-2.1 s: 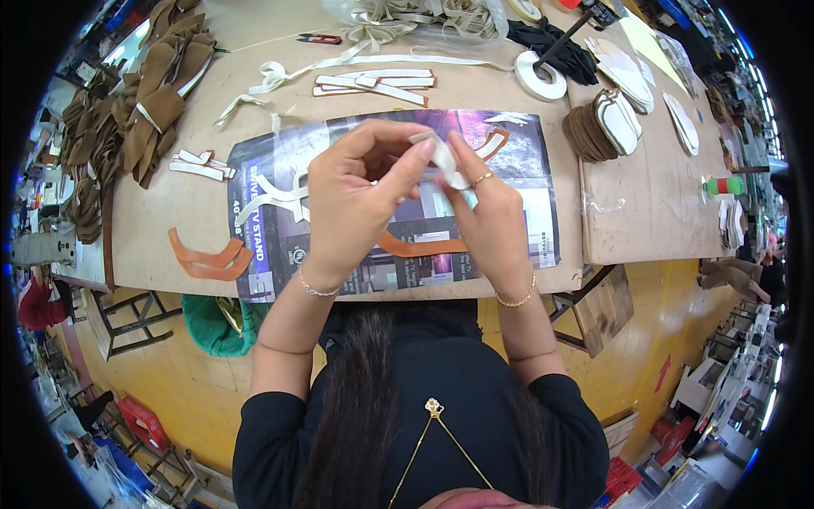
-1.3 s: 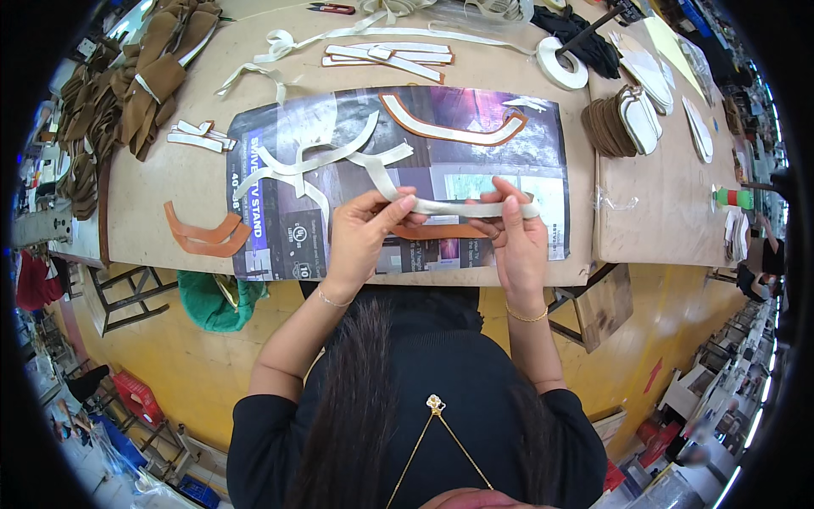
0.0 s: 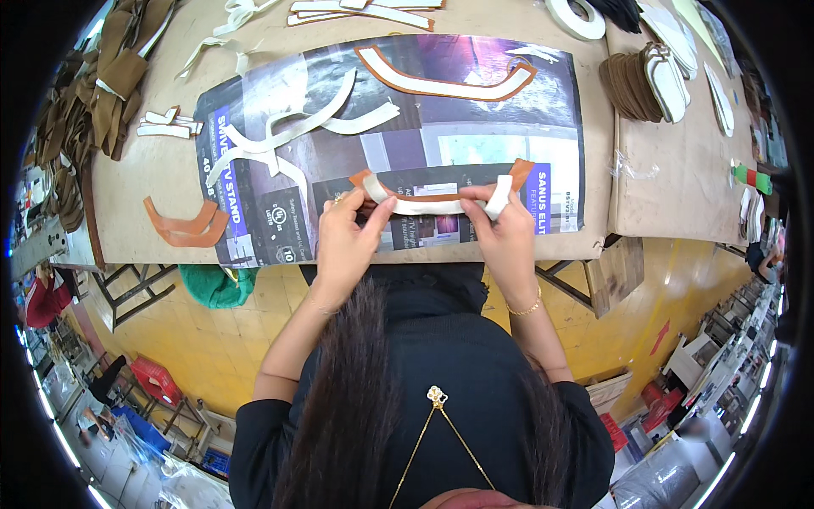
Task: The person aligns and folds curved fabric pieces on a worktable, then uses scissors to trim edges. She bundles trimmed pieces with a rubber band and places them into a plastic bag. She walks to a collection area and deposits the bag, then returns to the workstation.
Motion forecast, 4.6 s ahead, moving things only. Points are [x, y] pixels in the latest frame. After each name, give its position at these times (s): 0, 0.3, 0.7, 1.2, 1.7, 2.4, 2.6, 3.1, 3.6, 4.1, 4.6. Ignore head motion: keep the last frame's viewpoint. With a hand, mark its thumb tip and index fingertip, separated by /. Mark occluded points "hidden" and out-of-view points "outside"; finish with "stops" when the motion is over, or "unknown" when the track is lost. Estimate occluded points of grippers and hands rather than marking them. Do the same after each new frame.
left hand: [392, 203]/[384, 196] [368, 192]/[368, 200] [366, 182]/[368, 195] [366, 180]/[365, 196] [366, 181]/[365, 198] [366, 182]/[356, 195] [367, 189]/[358, 185] [380, 198]/[369, 173] [398, 206]/[371, 171] [400, 219]/[424, 199] [430, 243]/[436, 204]
right hand: [465, 203]/[465, 189] [449, 223]/[453, 215] [454, 222]/[456, 213] [456, 217]/[458, 209] [457, 213]/[459, 209] [454, 217]/[457, 211] [453, 217]/[457, 211] [454, 206]/[460, 202] [449, 198]/[459, 195] [446, 197]/[458, 194] [451, 193]/[460, 188]

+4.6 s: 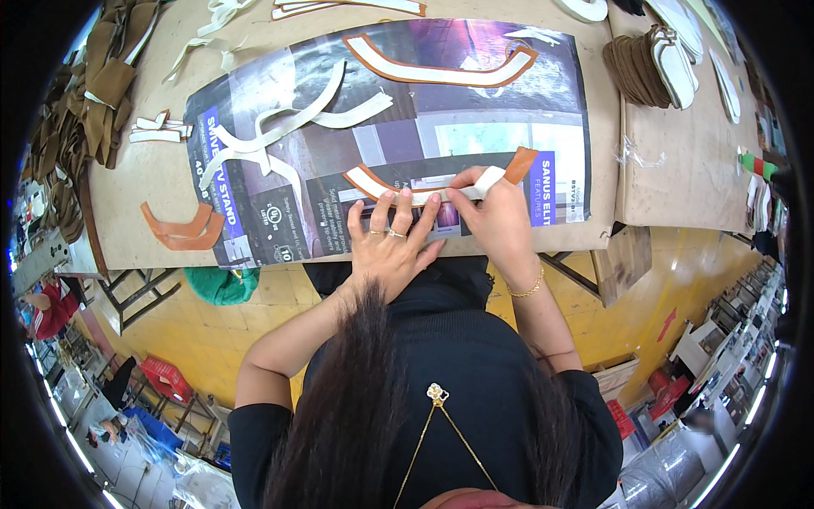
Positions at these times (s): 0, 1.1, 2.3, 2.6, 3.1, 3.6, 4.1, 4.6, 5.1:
left hand: [432, 241]/[436, 202] [436, 238]/[449, 198] [485, 247]/[490, 193] [495, 240]/[501, 188] [495, 242]/[501, 193] [494, 238]/[504, 190] [441, 262]/[458, 221] [422, 253]/[434, 228] [392, 247]/[402, 222]
right hand: [451, 190]/[461, 184] [489, 189]/[493, 187] [517, 169]/[524, 162] [515, 170]/[522, 160] [529, 152]/[535, 148] [519, 182]/[519, 157] [521, 185]/[520, 155] [472, 225]/[462, 193] [461, 236]/[465, 207]

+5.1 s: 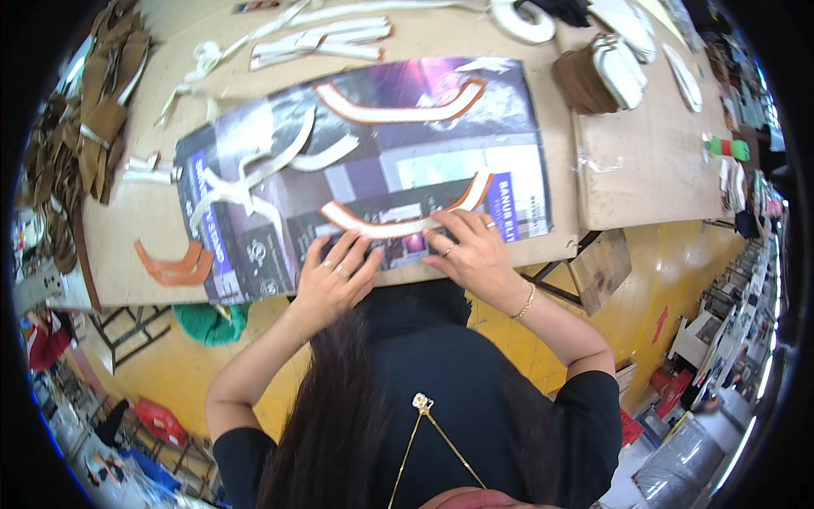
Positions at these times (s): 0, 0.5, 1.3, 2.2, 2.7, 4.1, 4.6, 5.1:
white curved fabric strip: [410, 228] [418, 223] [421, 224] [394, 229] [406, 223] [426, 218] stops
orange curved leather piece: [410, 228] [418, 223] [421, 224] [394, 229] [405, 224] [426, 221] stops
red and black thread snips: [257, 5] [257, 5] [243, 9] [537, 162] [511, 175] stops
left hand: [370, 276]/[376, 252] [361, 261]/[344, 220] [376, 254]/[361, 219] [460, 237]/[468, 205] [477, 241]/[481, 200] [476, 180]/[470, 150] stops
right hand: [432, 260]/[432, 232] [445, 135]/[443, 120] [258, 17]/[255, 10] [519, 168]/[531, 159] [499, 182]/[508, 172] stops

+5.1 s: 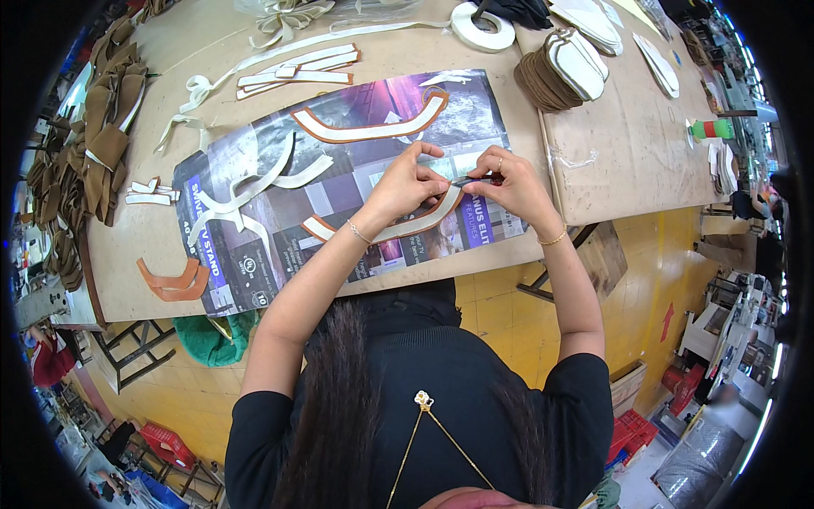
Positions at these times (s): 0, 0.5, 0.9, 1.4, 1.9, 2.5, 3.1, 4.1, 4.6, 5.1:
white curved fabric strip: [402, 229] [404, 228] [404, 229] [411, 228] [391, 228] [400, 242] [376, 120] [335, 101] [320, 55] [309, 62]
orange curved leather piece: [402, 232] [404, 230] [404, 231] [411, 230] [392, 231] [401, 246] [376, 122] [336, 104] [321, 56] [310, 64]
white-lined orange curved piece: [374, 131] [374, 131] [374, 131] [374, 131] [374, 131] [374, 131] [369, 129] [321, 113] [314, 63] [309, 70]
red and black thread snips: [478, 179] [478, 181] [478, 181] [473, 191] [460, 195] [514, 217] [454, 78] [370, 6] [362, 16] [421, 36]
left hand: [446, 186]/[439, 158] [447, 185]/[440, 158] [447, 186]/[440, 160] [448, 191]/[440, 163] [396, 248]/[395, 218] [367, 265]/[360, 242] [317, 131]/[318, 114] [289, 117]/[287, 93] [294, 90]/[289, 51] [298, 92]/[295, 66]
right hand: [469, 189]/[478, 177] [469, 189]/[479, 180] [468, 189]/[478, 180] [459, 201]/[463, 193] [446, 190]/[454, 189] [496, 216]/[494, 212] [436, 91]/[445, 77] [365, 24]/[370, 20] [354, 28]/[361, 26] [431, 46]/[437, 27]

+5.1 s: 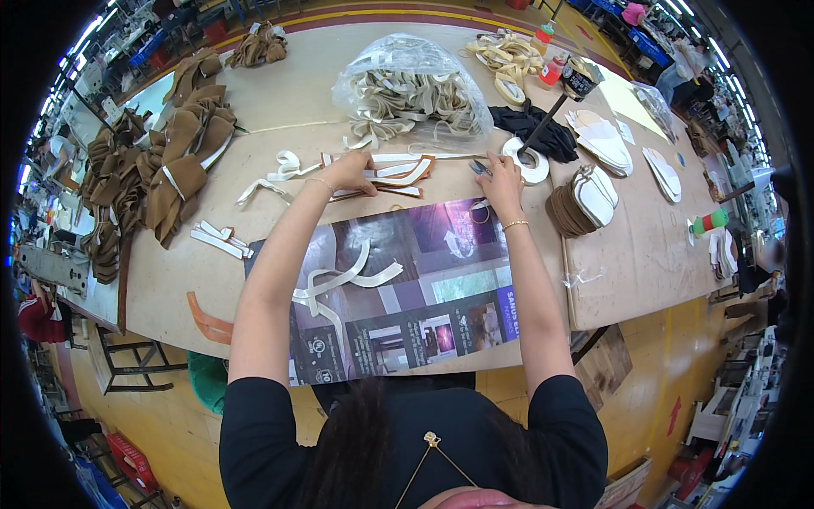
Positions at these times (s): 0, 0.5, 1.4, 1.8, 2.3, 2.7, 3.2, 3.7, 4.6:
stack of white-lined orange pieces: [379, 187] [379, 187] [380, 187] [388, 182] [384, 182] [384, 194] [354, 172] [289, 185] [389, 269]
yellow rubber band: [480, 213] [478, 214] hidden hidden hidden hidden hidden hidden [419, 280]
left hand: [373, 195]/[372, 169] [371, 177]/[370, 170] [378, 182]/[377, 176] [384, 189]/[378, 182] [381, 194]/[376, 174] [384, 206]/[377, 191] [362, 173]/[359, 168] [272, 151]/[299, 134] [396, 272]/[408, 253]
right hand: [484, 175]/[491, 158] [484, 205]/[492, 204] [481, 214]/[483, 215] [481, 211]/[483, 213] [482, 210]/[484, 212] [480, 209]/[482, 210] [484, 206]/[485, 206] [440, 201]/[432, 170] [407, 284]/[410, 235]

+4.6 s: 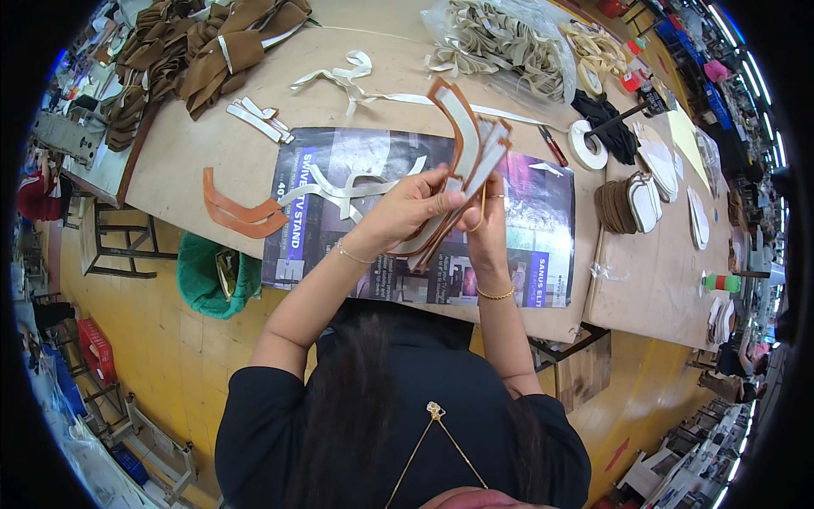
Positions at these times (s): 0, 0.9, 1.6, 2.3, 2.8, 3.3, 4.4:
stack of white-lined orange pieces: [455, 185] [424, 187] [458, 204] [393, 173] [174, 137] [190, 153] [190, 153]
purple printed cardboard mat: [422, 219] [422, 219] [422, 219] [422, 219] [422, 219] [416, 214] [425, 189]
yellow rubber band: [473, 210] [430, 219] [456, 211] [388, 171] [178, 128] hidden [192, 147]
orange curved leather piece: [237, 209] [237, 209] [237, 209] [237, 209] [237, 209] [237, 211] [274, 221]
orange curved leather piece: [247, 227] [247, 227] [247, 227] [247, 227] [247, 227] [251, 229] [285, 280]
left hand: [459, 191]/[471, 179] [428, 199]/[437, 191] [448, 215]/[454, 204] [382, 188]/[391, 167] [157, 132]/[162, 123] [228, 193]/[216, 201] [279, 212]/[273, 193]
right hand: [466, 207]/[475, 164] [450, 263]/[442, 254] [481, 210]/[478, 156] [442, 227]/[448, 195] [464, 223]/[463, 213] [416, 230]/[414, 220] [391, 196]/[404, 161]

